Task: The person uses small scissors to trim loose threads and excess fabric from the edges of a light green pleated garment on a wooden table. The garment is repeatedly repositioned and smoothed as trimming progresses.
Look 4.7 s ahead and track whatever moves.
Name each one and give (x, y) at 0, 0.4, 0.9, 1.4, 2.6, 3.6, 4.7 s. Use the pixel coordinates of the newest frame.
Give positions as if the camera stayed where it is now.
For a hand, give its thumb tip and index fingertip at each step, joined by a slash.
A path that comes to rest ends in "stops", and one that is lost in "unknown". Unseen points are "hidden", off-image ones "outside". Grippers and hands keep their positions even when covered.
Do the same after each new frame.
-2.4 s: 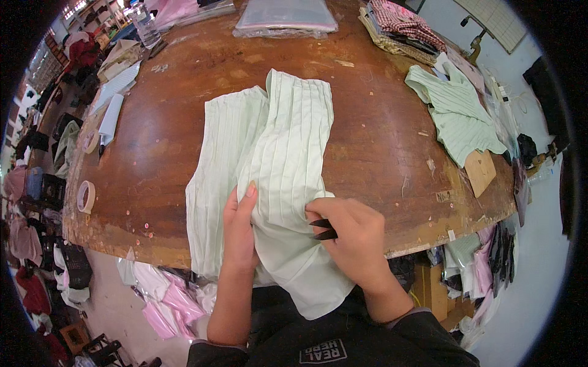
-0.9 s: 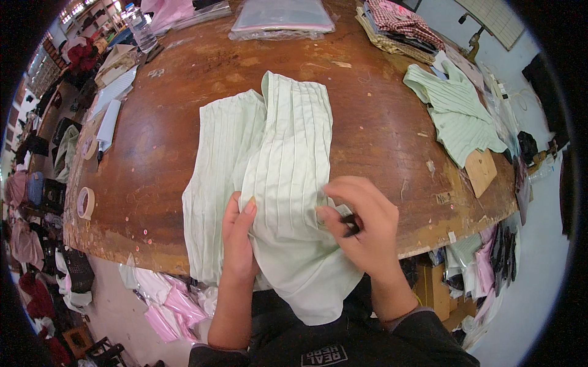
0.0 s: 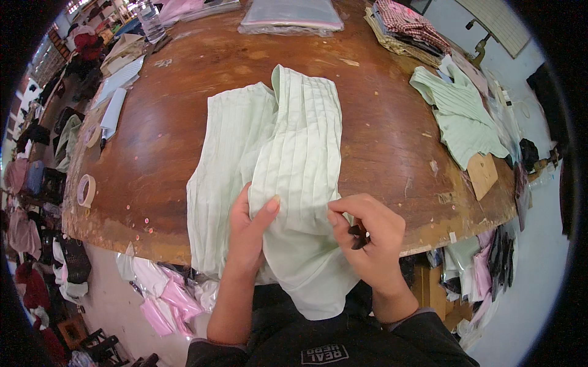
light green pleated sleeveless top: (280, 183) (279, 189) (275, 191) (274, 193) (363, 124) (309, 171) (309, 168)
small black thread scissors: (358, 235) (354, 229) (351, 235) (354, 230) (504, 154) (354, 193) (361, 206)
left hand: (277, 198)/(270, 178) (226, 182)/(272, 171) (261, 225)/(242, 195) (194, 219)/(198, 217) (206, 27)/(196, 19) (293, 204)/(267, 154) (270, 219)/(269, 211)
right hand: (333, 214)/(336, 207) (334, 220)/(339, 205) (334, 225)/(339, 218) (332, 220)/(339, 217) (482, 103)/(486, 95) (338, 201)/(346, 166) (351, 207)/(348, 191)

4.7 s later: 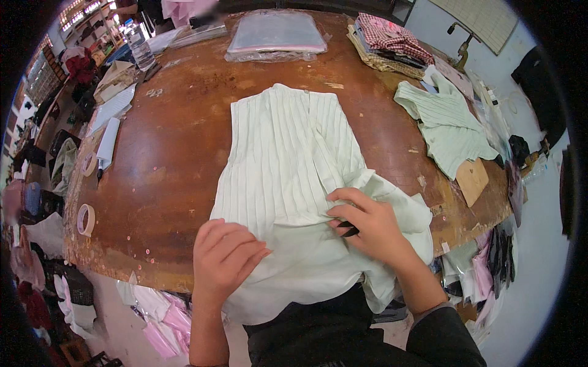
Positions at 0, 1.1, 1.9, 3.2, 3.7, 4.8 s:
light green pleated sleeveless top: (296, 197) (285, 196) (288, 198) (310, 197) (293, 213) (288, 211)
small black thread scissors: (348, 228) (350, 233) (350, 235) (378, 206) (384, 234) (370, 252)
left hand: (262, 248)/(260, 241) (208, 193)/(203, 178) (208, 205)/(198, 182) (313, 275)/(316, 256) (239, 331)/(235, 313) (265, 274)/(254, 229)
right hand: (339, 230)/(335, 216) (336, 230)/(335, 210) (341, 234)/(337, 213) (370, 199)/(380, 182) (373, 235)/(378, 219) (357, 255)/(362, 226)

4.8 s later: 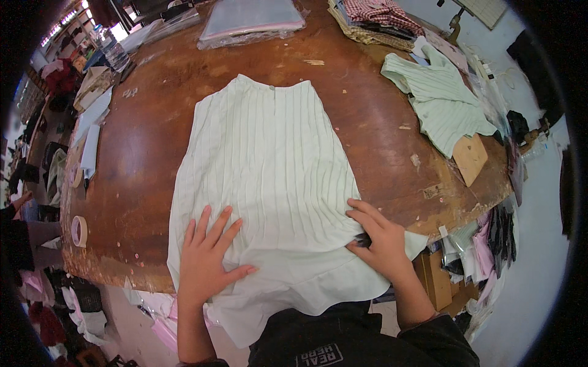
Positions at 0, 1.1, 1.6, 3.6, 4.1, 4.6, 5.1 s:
light green pleated sleeveless top: (271, 202) outside (255, 156) (280, 175) (299, 170) (288, 155) (266, 176)
small black thread scissors: (362, 240) hidden (373, 168) (400, 224) (399, 222) (402, 222) (412, 202)

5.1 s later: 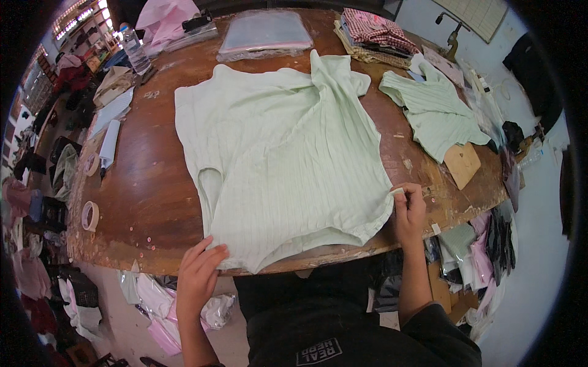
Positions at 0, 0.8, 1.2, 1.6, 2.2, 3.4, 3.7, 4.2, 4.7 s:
light green pleated sleeveless top: (280, 161) (179, 281) (165, 296) (148, 341) (95, 229) (107, 210) stops
light green pleated sleeveless top: (435, 110) (435, 110) (435, 110) (435, 110) (435, 110) (451, 108) (392, 100) (343, 126) (346, 122)
small black thread scissors: (405, 199) (251, 276) outside (203, 302) (255, 233) (414, 97) (343, 88) (263, 108) (291, 54)
left hand: (213, 269)/(223, 253) outside (209, 362)/(199, 346) outside (120, 136)/(101, 121) (323, 246)/(315, 222) (299, 216)/(275, 187) (264, 188)/(245, 176) (296, 217)/(281, 204)
right hand: (396, 192)/(397, 190) (240, 287)/(238, 279) outside (196, 314)/(177, 297) (248, 243)/(241, 225) (406, 98)/(410, 97) (329, 89)/(324, 77) (243, 120)/(240, 116) (248, 56)/(240, 50)

